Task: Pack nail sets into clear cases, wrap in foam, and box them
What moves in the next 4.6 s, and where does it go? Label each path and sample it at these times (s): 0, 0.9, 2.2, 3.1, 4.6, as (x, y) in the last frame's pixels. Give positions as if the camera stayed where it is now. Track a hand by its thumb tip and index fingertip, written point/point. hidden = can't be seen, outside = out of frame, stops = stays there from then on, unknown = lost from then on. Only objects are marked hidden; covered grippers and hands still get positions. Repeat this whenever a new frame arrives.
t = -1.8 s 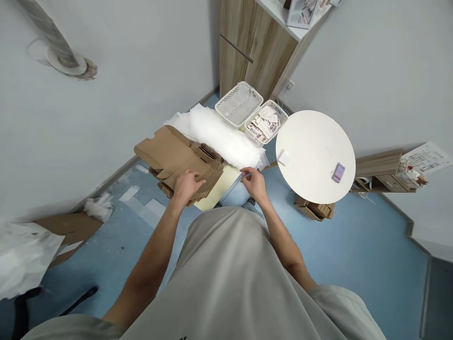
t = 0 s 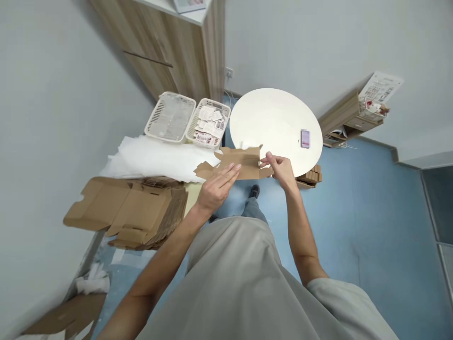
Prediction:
brown cardboard mailer box: (237, 163) (280, 140) (274, 146) stops
left hand: (229, 181)/(243, 171) (273, 160)/(278, 158) unknown
right hand: (264, 151)/(261, 164) (292, 152)/(289, 153) (275, 167)/(276, 147) (276, 164)/(275, 147) (282, 156)/(285, 144)

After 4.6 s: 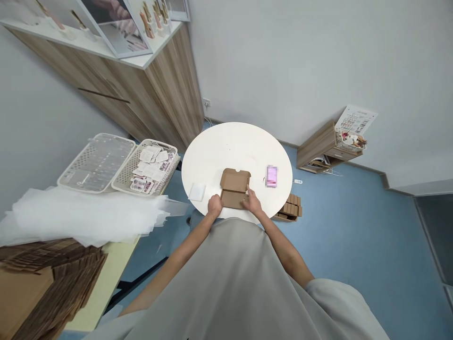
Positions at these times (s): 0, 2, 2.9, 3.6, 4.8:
white foam-wrapped packet: (197, 192) (197, 192) (218, 195) (235, 198) (233, 200)
left hand: (219, 202)/(220, 201) (198, 198)/(191, 196) (212, 198)/(211, 193) (231, 195)/(229, 190) (229, 185)/(227, 178)
right hand: (242, 202)/(248, 187) (250, 202)/(250, 208) (234, 201)/(235, 189) (241, 196)/(241, 199) (248, 182)/(253, 178)

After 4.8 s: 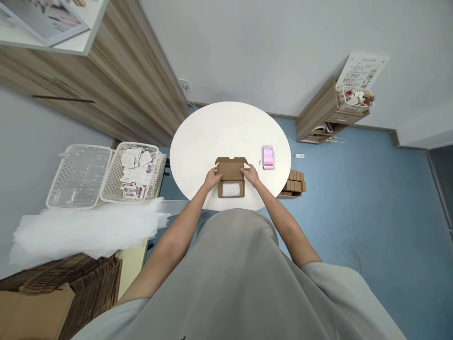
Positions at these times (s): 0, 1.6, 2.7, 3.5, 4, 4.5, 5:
brown cardboard mailer box: (231, 178) (236, 191) (236, 192) (235, 190) (235, 190) (234, 188) (235, 192)
left hand: (223, 176)/(219, 168) (227, 204)/(228, 196) (222, 196)/(222, 194) (224, 196)/(222, 190) (225, 192)/(222, 190) (224, 198)/(222, 192) (226, 199)/(222, 198)
right hand: (242, 169)/(247, 163) (244, 201)/(247, 199) (249, 190)/(248, 195) (247, 190)/(247, 184) (246, 188)/(246, 184) (247, 194)/(245, 190) (243, 197)/(249, 198)

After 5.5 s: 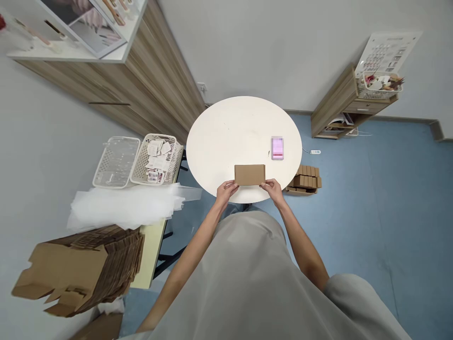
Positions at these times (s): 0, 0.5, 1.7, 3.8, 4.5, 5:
brown cardboard mailer box: (250, 175) (265, 201) (323, 189) hidden hidden hidden
left hand: (238, 183)/(234, 182) (252, 210)/(249, 207) (321, 194)/(315, 193) (315, 180)/(312, 181) (336, 170)/(326, 169) (263, 194)/(260, 185)
right hand: (261, 183)/(266, 183) (280, 214)/(283, 210) (327, 197)/(330, 197) (316, 181)/(315, 180) (344, 169)/(342, 173) (278, 189)/(280, 190)

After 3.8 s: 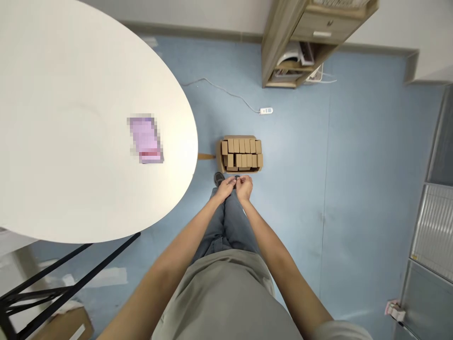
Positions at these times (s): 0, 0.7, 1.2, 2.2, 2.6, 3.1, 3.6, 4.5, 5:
left hand: (239, 178)/(239, 176) (192, 239)/(200, 212) outside unknown
right hand: (240, 179)/(239, 178) (218, 223)/(225, 219) outside outside outside outside outside outside unknown

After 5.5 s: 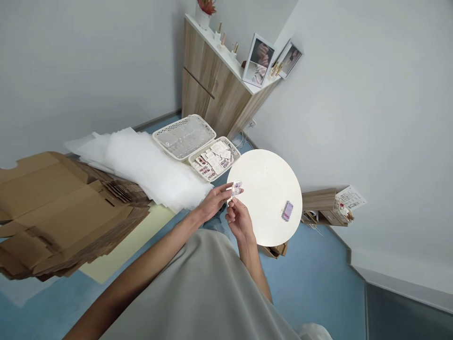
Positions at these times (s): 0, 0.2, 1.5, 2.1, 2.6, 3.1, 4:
purple press-on nail set card: (236, 189) (235, 188) (235, 194) (236, 195) (240, 194) (242, 207) (248, 207)
left hand: (234, 190)/(239, 186) (235, 190)/(232, 180) (235, 198)/(241, 197) (238, 199)/(234, 189) (238, 200)/(234, 195) (240, 205)/(241, 202) (251, 221)/(256, 210)
right hand: (233, 197)/(231, 205) (234, 197)/(233, 202) (242, 202)/(240, 208) (243, 206)/(240, 207) (253, 200)/(247, 204) (252, 205)/(251, 205) (259, 201)/(255, 200)

